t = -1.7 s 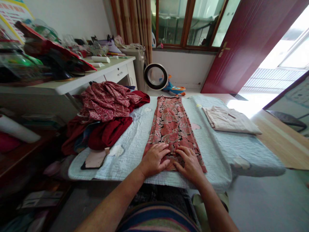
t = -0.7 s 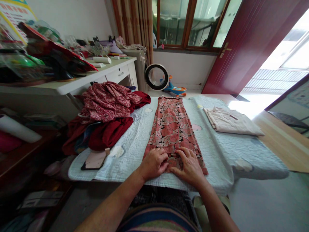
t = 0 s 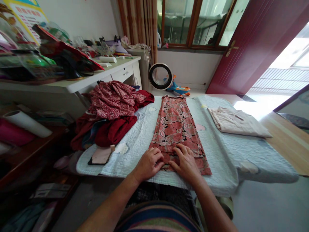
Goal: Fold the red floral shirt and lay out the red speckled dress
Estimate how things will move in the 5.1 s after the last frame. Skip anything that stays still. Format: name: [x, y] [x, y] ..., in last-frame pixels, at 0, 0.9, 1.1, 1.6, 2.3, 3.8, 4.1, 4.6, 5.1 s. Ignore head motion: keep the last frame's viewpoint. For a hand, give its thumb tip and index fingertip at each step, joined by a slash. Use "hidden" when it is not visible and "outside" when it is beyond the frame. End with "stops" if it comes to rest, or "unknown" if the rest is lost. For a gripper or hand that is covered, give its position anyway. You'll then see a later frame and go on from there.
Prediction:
left hand: [163, 163]/[163, 162] [162, 166]/[163, 162] [163, 165]/[163, 162] [161, 164]/[163, 162] [152, 155]/[158, 154] [155, 138]/[158, 136] [158, 130]/[159, 130] [158, 129]/[159, 128] [158, 126]/[159, 126]
right hand: [171, 161]/[172, 150] [168, 170]/[170, 149] [169, 161]/[171, 149] [169, 168]/[171, 149] [161, 163]/[163, 145] [163, 156]/[163, 145] [165, 138]/[166, 138] [163, 136]/[162, 131] [163, 136]/[162, 131]

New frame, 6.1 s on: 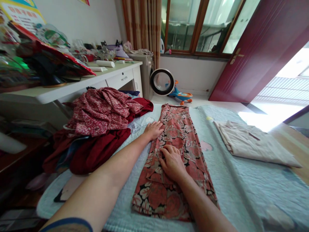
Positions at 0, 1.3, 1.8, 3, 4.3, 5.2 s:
red floral shirt: [176, 140] [175, 149] [176, 155] [176, 155] [177, 152] [177, 142]
left hand: [163, 130]/[163, 125] [162, 172]/[167, 169] [168, 228]/[173, 205] [153, 203]/[163, 197] [171, 194]/[174, 194] [172, 189]/[175, 189]
right hand: [161, 158]/[159, 150] [170, 166]/[167, 163] [184, 224]/[179, 193] [197, 209]/[190, 197] [191, 198]/[186, 197] [207, 190]/[198, 189]

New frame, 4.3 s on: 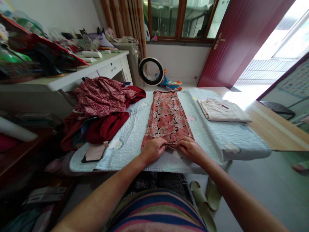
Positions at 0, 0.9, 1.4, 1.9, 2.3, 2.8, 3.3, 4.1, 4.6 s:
red floral shirt: [168, 121] [167, 114] [168, 109] [168, 108] [167, 110] [167, 110] [167, 107] stops
left hand: [165, 147]/[167, 146] [166, 144]/[168, 144] [169, 120]/[171, 121] [168, 106]/[167, 108] [165, 109]/[163, 107] [163, 106]/[164, 103] [165, 120]/[165, 113] [166, 115]/[165, 109] [166, 115]/[165, 110]
right hand: [179, 146]/[176, 147] [189, 140]/[183, 141] [188, 120]/[184, 121] [181, 107]/[179, 107] [180, 109]/[179, 107] [182, 108]/[180, 106] [168, 116]/[167, 110] [165, 114]/[165, 109] [165, 114]/[165, 109]

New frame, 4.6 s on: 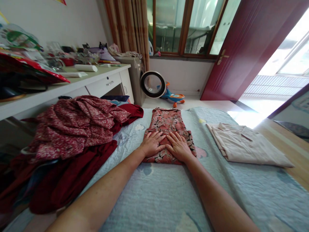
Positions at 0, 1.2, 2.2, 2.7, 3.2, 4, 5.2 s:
left hand: [166, 147]/[166, 137] [181, 173]/[182, 157] [179, 173]/[181, 156] [147, 136]/[144, 133] [149, 132]/[149, 131] [149, 129]/[151, 128] [176, 151]/[175, 139]
right hand: [165, 145]/[166, 135] [174, 140]/[172, 135] [174, 139]/[173, 133] [191, 132]/[195, 133] [188, 133]/[191, 137] [188, 132]/[190, 131] [187, 133]/[188, 136]

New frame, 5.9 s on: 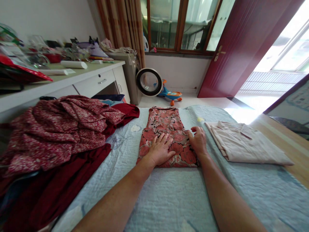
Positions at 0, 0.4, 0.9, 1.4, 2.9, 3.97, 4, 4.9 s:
left hand: [175, 153]/[173, 140] [175, 153]/[174, 140] [168, 144]/[165, 134] [167, 142]/[164, 130] [154, 161]/[156, 149] [142, 163]/[149, 156] [141, 163]/[149, 156] [142, 157]/[149, 151]
right hand: [188, 131]/[190, 131] [186, 134]/[187, 132] [171, 141]/[170, 136] [171, 141]/[170, 134] [180, 156]/[179, 149] [193, 162]/[188, 152] [194, 162]/[188, 152] [195, 160]/[188, 150]

